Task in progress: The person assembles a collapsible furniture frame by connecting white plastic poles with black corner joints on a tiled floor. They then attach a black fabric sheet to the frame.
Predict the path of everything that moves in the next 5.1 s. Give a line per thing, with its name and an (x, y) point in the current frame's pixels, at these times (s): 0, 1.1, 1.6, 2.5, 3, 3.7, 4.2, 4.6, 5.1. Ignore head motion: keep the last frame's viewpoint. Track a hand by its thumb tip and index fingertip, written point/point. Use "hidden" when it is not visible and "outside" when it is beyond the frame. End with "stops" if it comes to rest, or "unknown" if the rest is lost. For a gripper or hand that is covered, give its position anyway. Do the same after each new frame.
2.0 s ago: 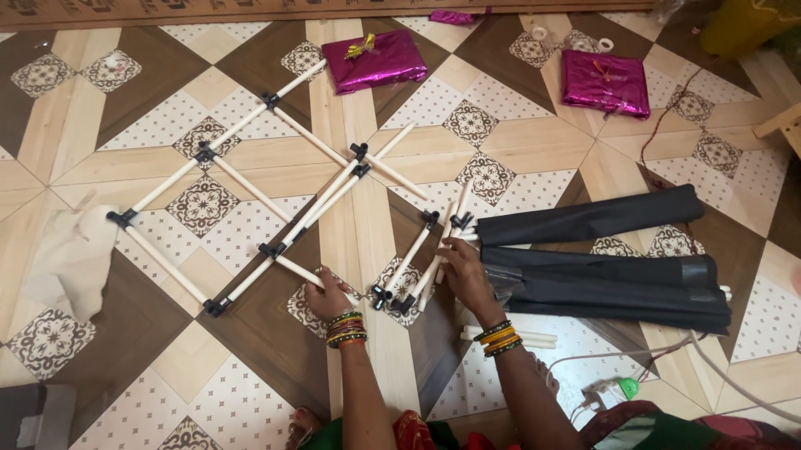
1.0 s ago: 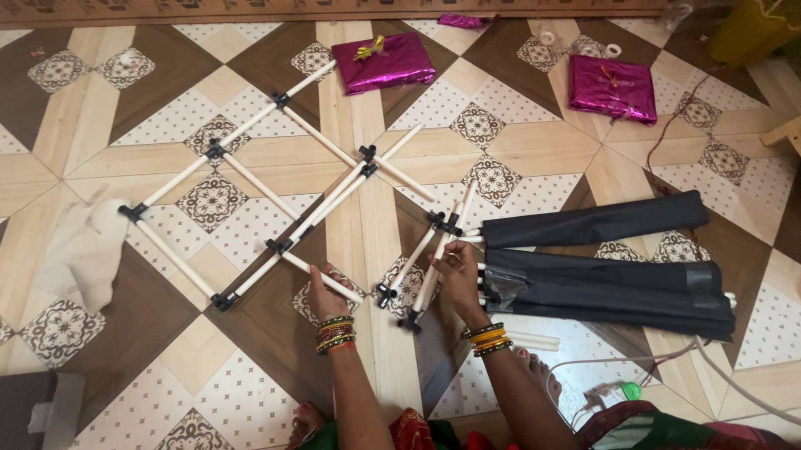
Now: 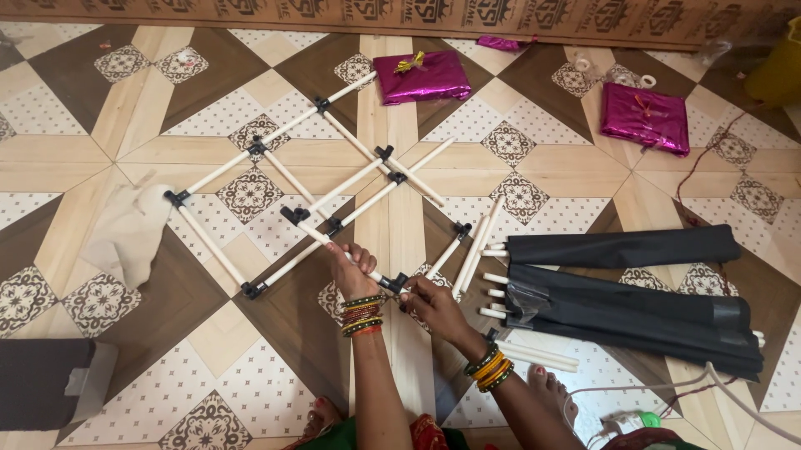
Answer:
U-shaped white pole frame section with black joints: (343, 186) (428, 98) (430, 140) (455, 132) (460, 133) (338, 187) (321, 212) stops
short white pole with two black joints: (438, 309) (423, 291) (408, 306) (408, 303) (405, 301) (377, 350) (365, 371) (356, 338) (356, 338)
short white pole with two black joints: (443, 257) (443, 257) (443, 257) (443, 257) (443, 257) (438, 261) (442, 269) (456, 265) (464, 267)
left hand: (326, 245)/(346, 250) (339, 223)/(370, 238) (319, 232)/(352, 250) (344, 224)/(364, 241) (365, 219)/(376, 239) (302, 254)/(318, 275) (292, 277)/(295, 288) (286, 278)/(274, 282) (409, 218)/(399, 225)
right hand: (405, 297)/(402, 295) (393, 280)/(398, 274) (382, 290)/(382, 246) (383, 280)/(377, 250) (408, 272)/(412, 230) (455, 284)/(429, 262) (442, 283)/(429, 271) (439, 267)/(443, 254) (454, 270)/(452, 251)

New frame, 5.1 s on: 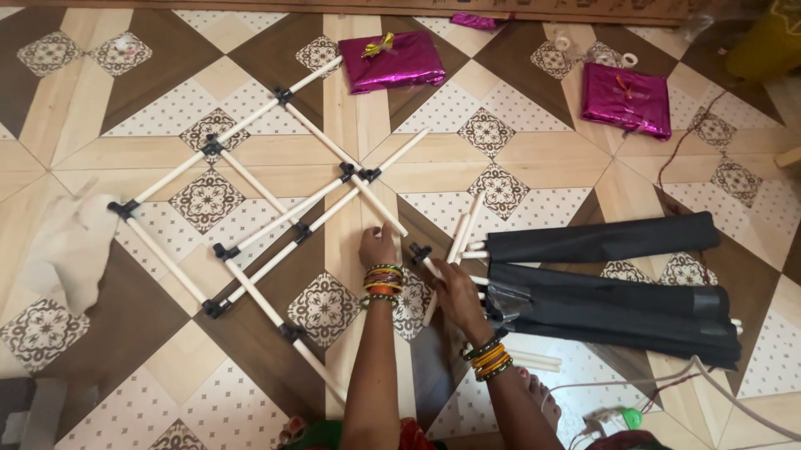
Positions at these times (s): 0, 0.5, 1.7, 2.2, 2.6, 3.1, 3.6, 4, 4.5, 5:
U-shaped white pole frame section with black joints: (289, 214) (296, 216) (293, 201) (307, 174) (309, 170) (309, 173) (305, 183) (302, 175) (321, 175) (315, 188)
short white pole with two black joints: (319, 369) (319, 369) (307, 382) (296, 338) (308, 341) (317, 340) (354, 329) (349, 307) (336, 287) (369, 328)
short white pole with two black joints: (446, 283) (449, 280) (439, 277) (424, 276) (422, 276) (422, 276) (422, 276) (422, 276) (422, 276) (461, 294)
left hand: (388, 221)/(379, 229) (407, 225)/(409, 230) (393, 225)/(393, 247) (263, 285)/(267, 290) (277, 269)/(293, 279) (286, 275)/(304, 280) (307, 277)/(325, 276) (246, 272)/(233, 276) (268, 193)/(258, 188) (255, 175)/(256, 180)
right hand: (437, 279)/(434, 259) (437, 276)/(434, 257) (429, 263)/(429, 250) (420, 245)/(416, 245) (457, 255)/(452, 247) (455, 280)/(442, 271) (349, 278)/(348, 264) (341, 286)/(335, 280) (339, 287)/(348, 268) (342, 292)/(345, 286)

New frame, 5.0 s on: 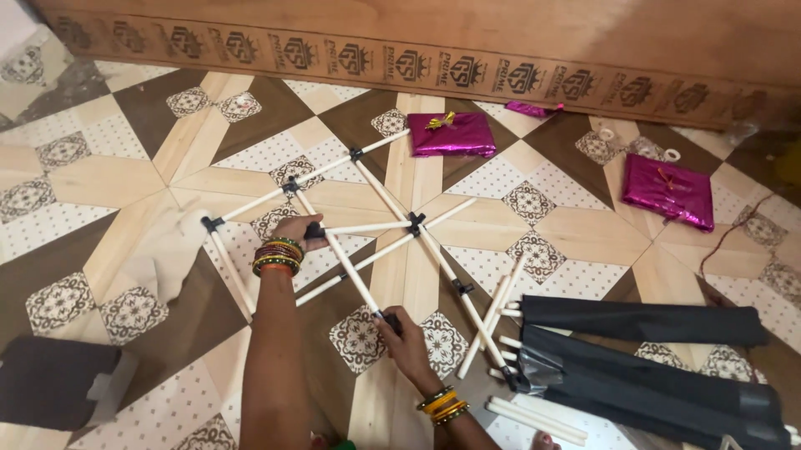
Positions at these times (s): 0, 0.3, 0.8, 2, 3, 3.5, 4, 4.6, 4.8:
U-shaped white pole frame section with black joints: (367, 229) (366, 209) (354, 246) (367, 269) (365, 260) (371, 253) (383, 252) (375, 254) (375, 255)
short white pole with two black joints: (402, 341) (396, 357) (438, 379) (486, 388) (467, 374) (478, 371) (475, 391) (445, 393) (449, 395)
short white pole with two black joints: (486, 335) (508, 324) (510, 253) (514, 288) (507, 275) (507, 254) (524, 272) (517, 276) (517, 277)
left hand: (319, 213)/(318, 218) (294, 218)/(303, 222) (314, 279)/(321, 279) (322, 293)/(341, 295) (327, 292)/(339, 291) (335, 288)/(355, 290) (339, 277)/(361, 286) (323, 283)/(339, 289) (326, 284)/(340, 291)
right hand: (377, 322)/(380, 318) (367, 337)/(370, 332) (381, 348)/(390, 347) (416, 365)/(423, 362) (406, 352)/(412, 359) (381, 334)/(371, 312) (375, 321)/(368, 308) (394, 349)/(388, 354) (395, 350)/(390, 346)

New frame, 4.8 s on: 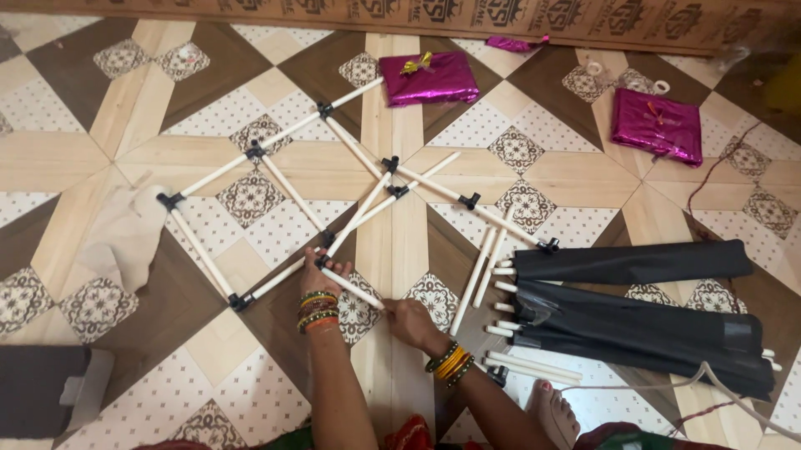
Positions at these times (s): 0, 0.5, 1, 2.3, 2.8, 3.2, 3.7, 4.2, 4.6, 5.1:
U-shaped white pole frame section with black joints: (358, 215) (356, 211) (351, 210) (354, 210) (348, 204) (348, 205) (343, 206) (346, 208) (350, 211) (353, 204)
short white pole with two black joints: (444, 347) (444, 339) (445, 345) (441, 346) (436, 344) (430, 351) (428, 350) (429, 350) (436, 345) (436, 344)
left hand: (308, 249)/(324, 255) (304, 250)/(321, 256) (292, 256)/(317, 253) (387, 295)/(385, 310) (376, 291)/(380, 305) (378, 288)/(384, 302) (373, 289)/(379, 299) (365, 285)/(376, 296) (363, 287)/(368, 299) (365, 290)/(368, 299)
right hand: (388, 310)/(382, 307) (385, 301)/(376, 291) (415, 329)/(405, 311) (481, 239)/(476, 232) (458, 200)/(461, 194) (456, 202)/(461, 195) (452, 202)/(458, 192) (399, 317)/(402, 302) (392, 312)/(391, 304) (391, 315)/(390, 303)

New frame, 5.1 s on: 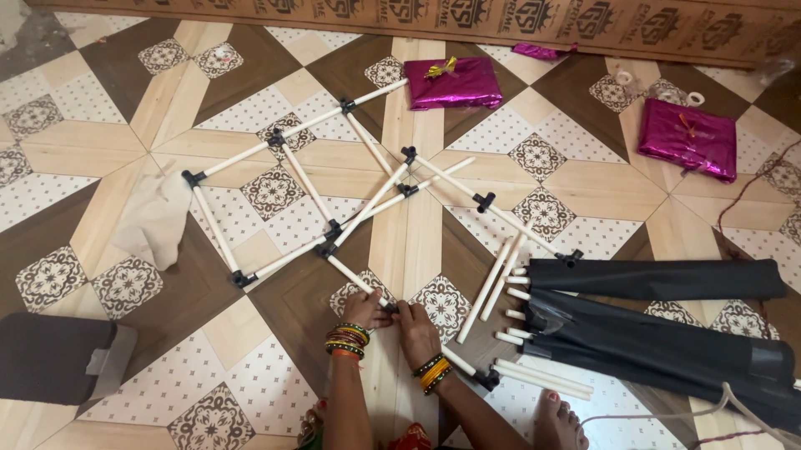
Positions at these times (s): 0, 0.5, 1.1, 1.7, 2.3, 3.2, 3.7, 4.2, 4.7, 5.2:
U-shaped white pole frame section with black joints: (370, 206) (364, 211) (369, 212) (374, 212) (373, 208) (388, 211) (388, 213) (392, 213) (392, 212) (391, 206)
short white pole with two black joints: (444, 350) (438, 353) (439, 364) (422, 372) (398, 377) (403, 375) (408, 380) (406, 375) (408, 375) (395, 359)
short white pole with two black joints: (527, 231) (512, 242) (519, 250) (523, 266) (521, 271) (528, 285) (528, 287) (535, 290) (533, 287) (532, 282)
long white plastic pole: (486, 289) (486, 289) (457, 291) (451, 291) (439, 291) (444, 290) (440, 290) (443, 282) (444, 284) (452, 276)
left hand: (378, 291)/(381, 300) (373, 286)/(378, 295) (401, 302)/(389, 303) (392, 306)/(391, 310) (362, 282)/(371, 299) (356, 296)/(366, 299) (362, 289)/(366, 287) (370, 291)/(373, 291) (369, 288)/(372, 291) (396, 257)/(389, 251)
right hand: (401, 317)/(400, 305) (447, 316)/(447, 315) (426, 306)/(412, 300) (423, 305)/(405, 302) (399, 306)/(389, 305) (397, 312)/(392, 305) (386, 337)/(378, 341) (389, 336)/(385, 328) (385, 337)/(382, 339) (511, 237)/(520, 224)

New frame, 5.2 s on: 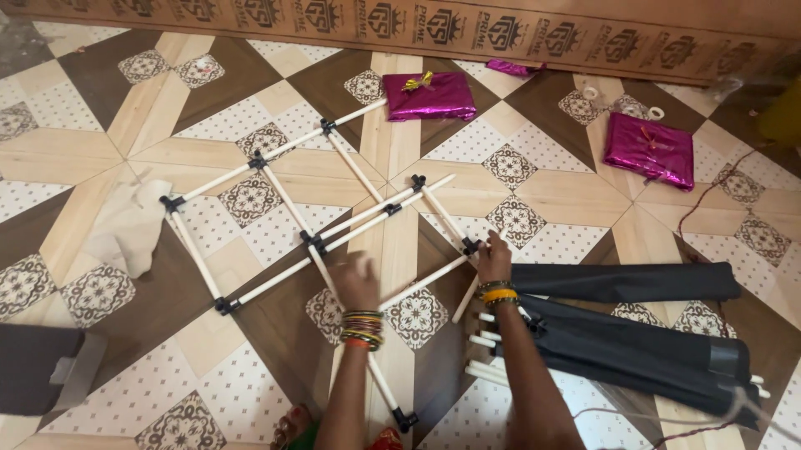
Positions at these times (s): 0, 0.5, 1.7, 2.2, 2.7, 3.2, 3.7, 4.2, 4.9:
U-shaped white pole frame section with black joints: (365, 214) (365, 217) (344, 229) (348, 221) (349, 194) (338, 195) (343, 198) (329, 199) (334, 196)
short white pole with two black joints: (379, 376) (379, 376) (379, 376) (379, 376) (364, 357) (354, 355) (350, 349) (358, 352) (364, 340)
short white pole with two black joints: (503, 288) hidden hidden hidden (483, 271) (471, 267) (475, 274) (466, 259) (465, 253)
long white plastic pole: (424, 281) (414, 291) (394, 304) (392, 300) (396, 269) (386, 266) (388, 268) (383, 262) (386, 257)
left hand: (370, 263)/(363, 257) (463, 268)/(463, 256) (441, 271)/(442, 260) (447, 277)/(444, 258) (322, 276)/(326, 287) (322, 284)/(329, 288) (301, 279)/(324, 286) (321, 284)/(318, 287) (344, 304)/(315, 303)
right hand: (482, 243)/(489, 231) (476, 249)/(472, 242) (451, 258)/(450, 243) (454, 259)/(453, 246) (452, 230)/(453, 220) (441, 229)/(443, 219) (445, 240)/(445, 223) (465, 265)/(465, 248) (466, 313)/(451, 303)

